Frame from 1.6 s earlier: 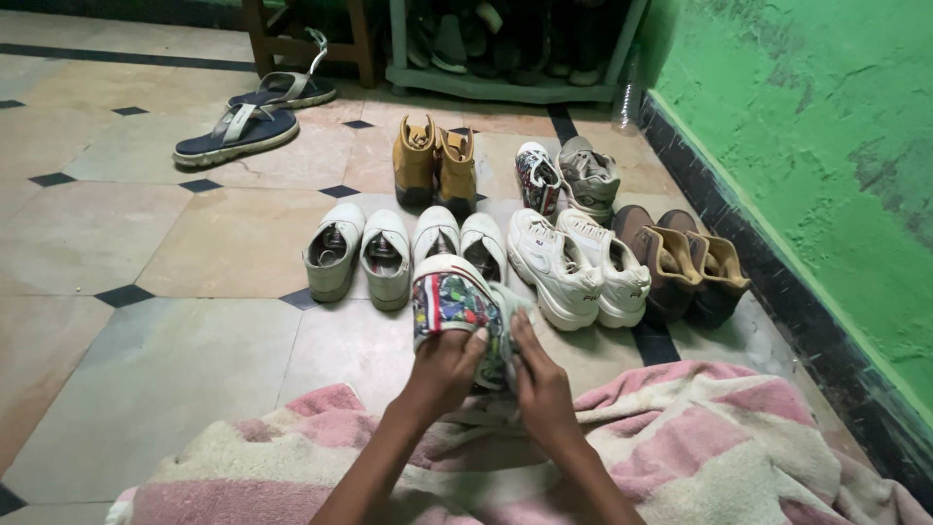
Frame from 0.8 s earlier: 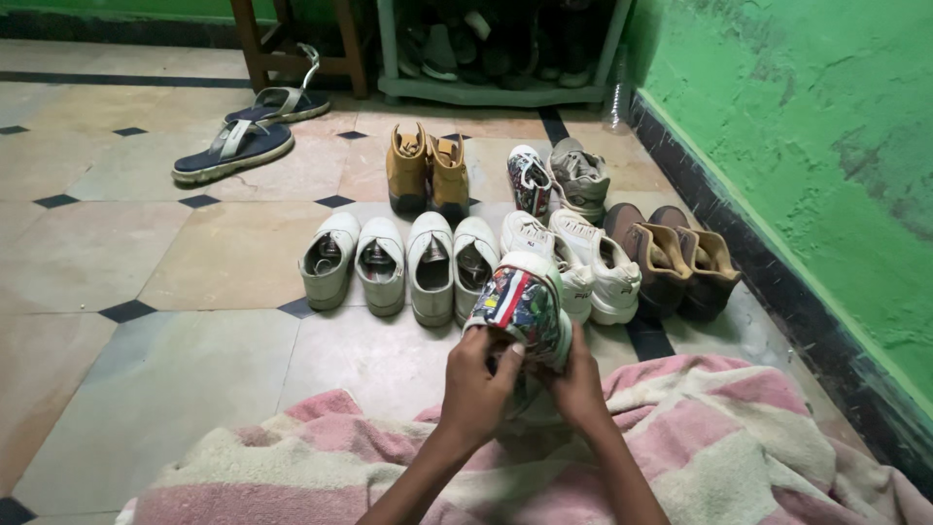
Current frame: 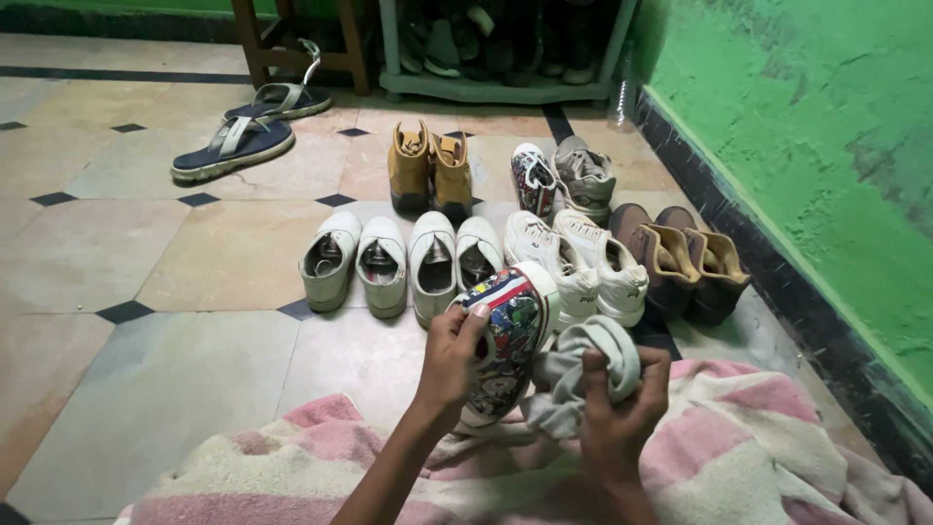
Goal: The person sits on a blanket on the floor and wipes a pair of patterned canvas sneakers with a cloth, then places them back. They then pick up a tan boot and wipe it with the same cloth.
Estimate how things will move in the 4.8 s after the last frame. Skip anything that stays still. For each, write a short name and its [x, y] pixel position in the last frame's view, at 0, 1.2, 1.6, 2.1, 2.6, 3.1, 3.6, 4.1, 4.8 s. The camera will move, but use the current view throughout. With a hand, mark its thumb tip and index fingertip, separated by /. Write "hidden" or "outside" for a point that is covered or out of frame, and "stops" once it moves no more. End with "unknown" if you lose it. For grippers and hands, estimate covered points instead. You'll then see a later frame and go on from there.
patterned canvas sneaker: [504, 338] [501, 386] [513, 381] [468, 360] [436, 363] [423, 367] [423, 362] [434, 372] [434, 369]
pale grey-green cloth: [580, 376] [554, 346] [580, 365] [508, 408] [487, 393] [485, 422] [487, 411] [504, 419] [502, 418]
left hand: [483, 307]/[506, 316] [504, 354]/[508, 371] [498, 339]/[500, 360] [432, 304]/[440, 325] [394, 311]/[409, 327] [382, 315]/[380, 313] [387, 321]/[378, 308] [391, 311]/[408, 324] [392, 312]/[407, 326]
right hand: [590, 353]/[614, 357] [478, 308]/[477, 307] [513, 322]/[494, 310] [493, 339]/[477, 329] [477, 337]/[462, 324] [497, 386]/[489, 373] [488, 360]/[484, 367] [490, 362]/[482, 344] [488, 367]/[478, 352]

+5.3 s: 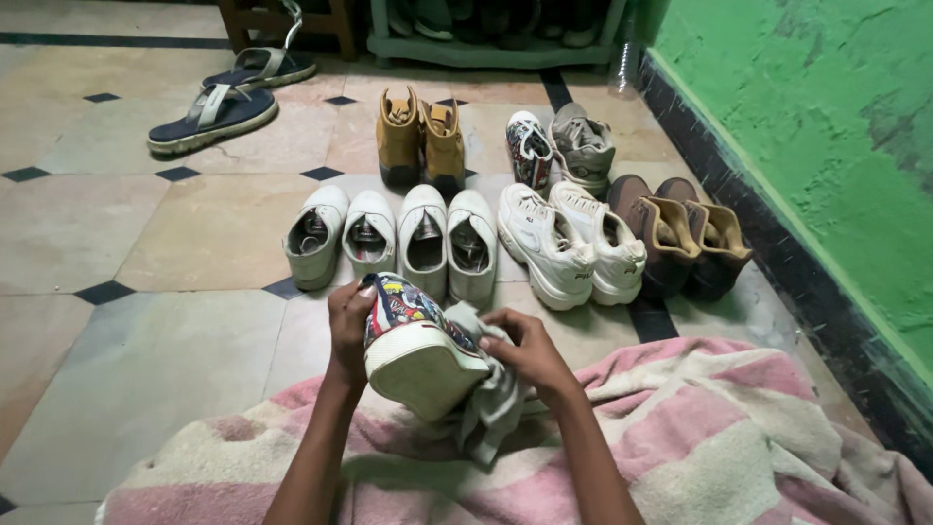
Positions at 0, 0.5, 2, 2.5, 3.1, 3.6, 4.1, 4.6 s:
pale grey-green cloth: [493, 391] [496, 395] [481, 385] [479, 372] [482, 369] stops
left hand: [369, 290]/[385, 308] [360, 287]/[371, 301] [363, 288]/[376, 305] [371, 294]/[382, 304] [378, 293]/[391, 313] [387, 295]/[409, 305] [393, 292]/[416, 304] [395, 293]/[416, 306]
right hand: [486, 351]/[483, 333] [490, 352]/[485, 335] [477, 351]/[489, 331] [473, 346]/[486, 328] [472, 334]/[488, 313] stops

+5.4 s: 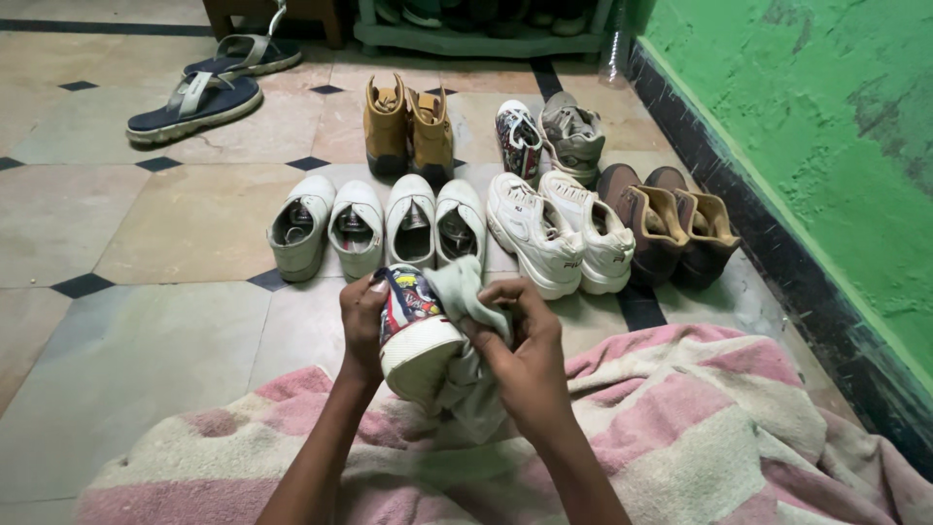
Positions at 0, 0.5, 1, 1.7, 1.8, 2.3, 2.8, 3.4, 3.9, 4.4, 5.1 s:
patterned canvas sneaker: [417, 335] [420, 334] [427, 340] [450, 337] [449, 340] [456, 372] [458, 337] [451, 324] [454, 328] [471, 311] [442, 285]
pale grey-green cloth: [468, 343] [473, 353] [480, 362] [475, 285] [474, 286] [469, 288] [470, 268] [456, 257] [459, 271] [568, 243] [473, 345]
left hand: [382, 284]/[404, 299] [382, 287]/[405, 297] [383, 282]/[402, 303] [407, 279]/[417, 307] [406, 278]/[414, 305] [400, 274]/[424, 304] [444, 278]/[430, 258] [429, 270]/[415, 261] [425, 269]/[417, 282] [460, 285]/[445, 270] [439, 274]/[433, 262]
right hand: [467, 330]/[480, 304] [463, 320]/[478, 298] [475, 321]/[490, 305] [489, 343]/[484, 305] [486, 356]/[477, 320] [487, 363]/[477, 337] [498, 333]/[506, 307] [498, 329]/[505, 300] [505, 346]/[516, 321] [626, 199]/[641, 168] [478, 308]/[473, 251]

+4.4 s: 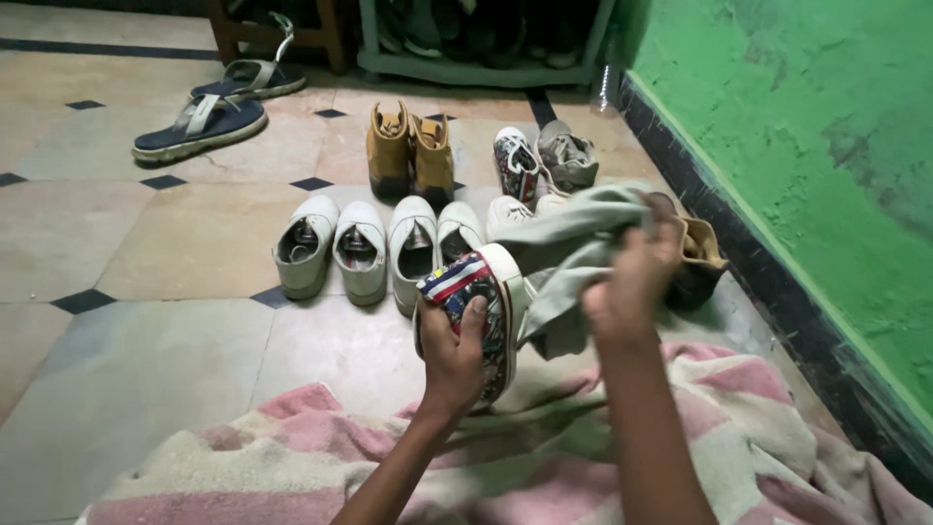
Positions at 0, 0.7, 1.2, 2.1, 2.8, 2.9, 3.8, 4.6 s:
patterned canvas sneaker: [484, 324] [455, 299] [463, 297] [414, 309] [405, 312] [406, 314] [394, 319] [400, 315]
pale grey-green cloth: [574, 260] [487, 356] [493, 361] [476, 406] [478, 403] [485, 423] [480, 418] [484, 412]
left hand: [475, 298]/[459, 284] [453, 288]/[446, 277] [449, 285]/[441, 279] [379, 279]/[368, 272] [357, 279]/[346, 277] [353, 279]/[342, 274] [329, 291]/[323, 290] [346, 283]/[338, 283]
right hand: [630, 218]/[644, 190] [491, 321]/[487, 266] [498, 334]/[504, 316] [481, 352]/[482, 335] [486, 365]/[488, 351] [489, 378]/[496, 370] [491, 374]/[491, 363] [498, 365]/[499, 354]

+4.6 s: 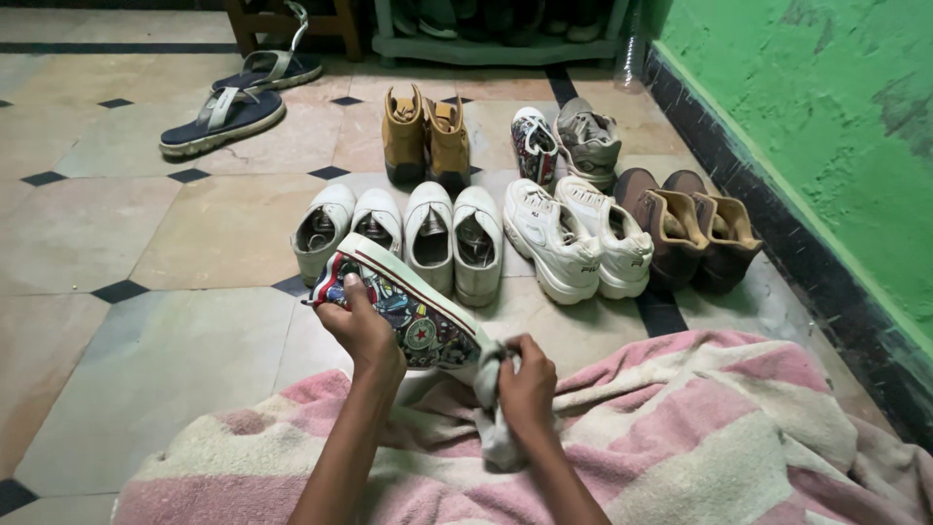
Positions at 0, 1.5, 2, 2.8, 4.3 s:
patterned canvas sneaker: [405, 306] [419, 310] [423, 314] [407, 300] [428, 313]
pale grey-green cloth: [493, 401] [482, 352] [561, 316] [472, 349] [504, 365]
left hand: [349, 276]/[343, 275] [352, 261]/[379, 262] [353, 261]/[377, 262] [346, 263]/[370, 261] [359, 259]/[383, 260]
right hand: [505, 354]/[507, 343] [491, 373]/[489, 346] [571, 332]/[579, 301] [452, 388]/[467, 332] [501, 371]/[502, 341]

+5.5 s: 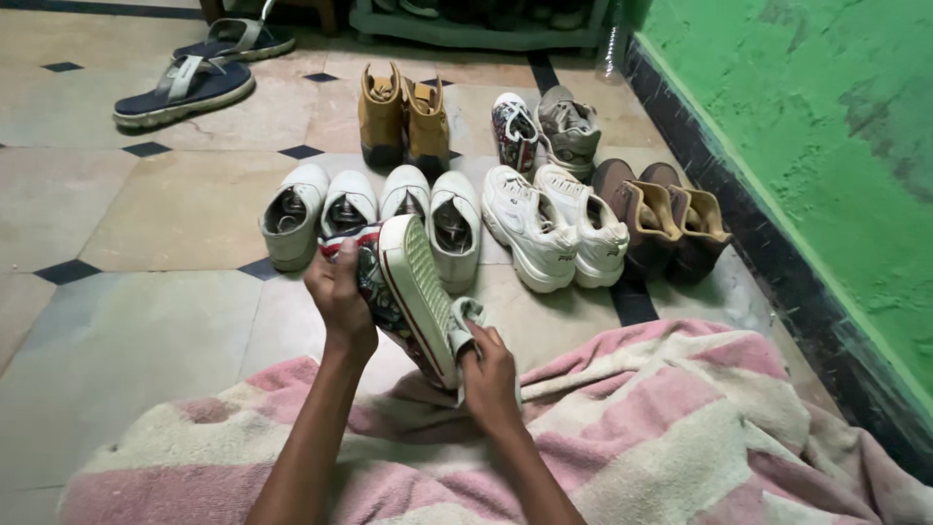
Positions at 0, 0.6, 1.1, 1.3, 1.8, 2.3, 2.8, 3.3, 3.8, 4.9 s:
patterned canvas sneaker: [407, 296] [492, 287] [469, 336] [405, 332] [366, 316] [375, 312] [388, 322] [451, 341] stops
pale grey-green cloth: [466, 332] [487, 367] [512, 354] [506, 354] [500, 357] [497, 354] [536, 338] [561, 331] [555, 342] [562, 356]
left hand: [349, 241]/[361, 235] [533, 260]/[502, 252] [461, 305]/[472, 298] [370, 308]/[381, 312] [297, 293]/[290, 306] [365, 321]/[333, 318] [376, 293]/[372, 305] [435, 310]/[439, 329] [428, 322]/[432, 336] [431, 322]/[431, 332]
right hand: [472, 352]/[468, 328] [503, 336]/[508, 326] [531, 334]/[521, 324] [540, 332]/[535, 322] [532, 332]/[527, 322] [527, 330]/[521, 321] [570, 320]/[569, 308] [520, 326]/[513, 301] [534, 311]/[529, 305] [549, 329]/[530, 318]

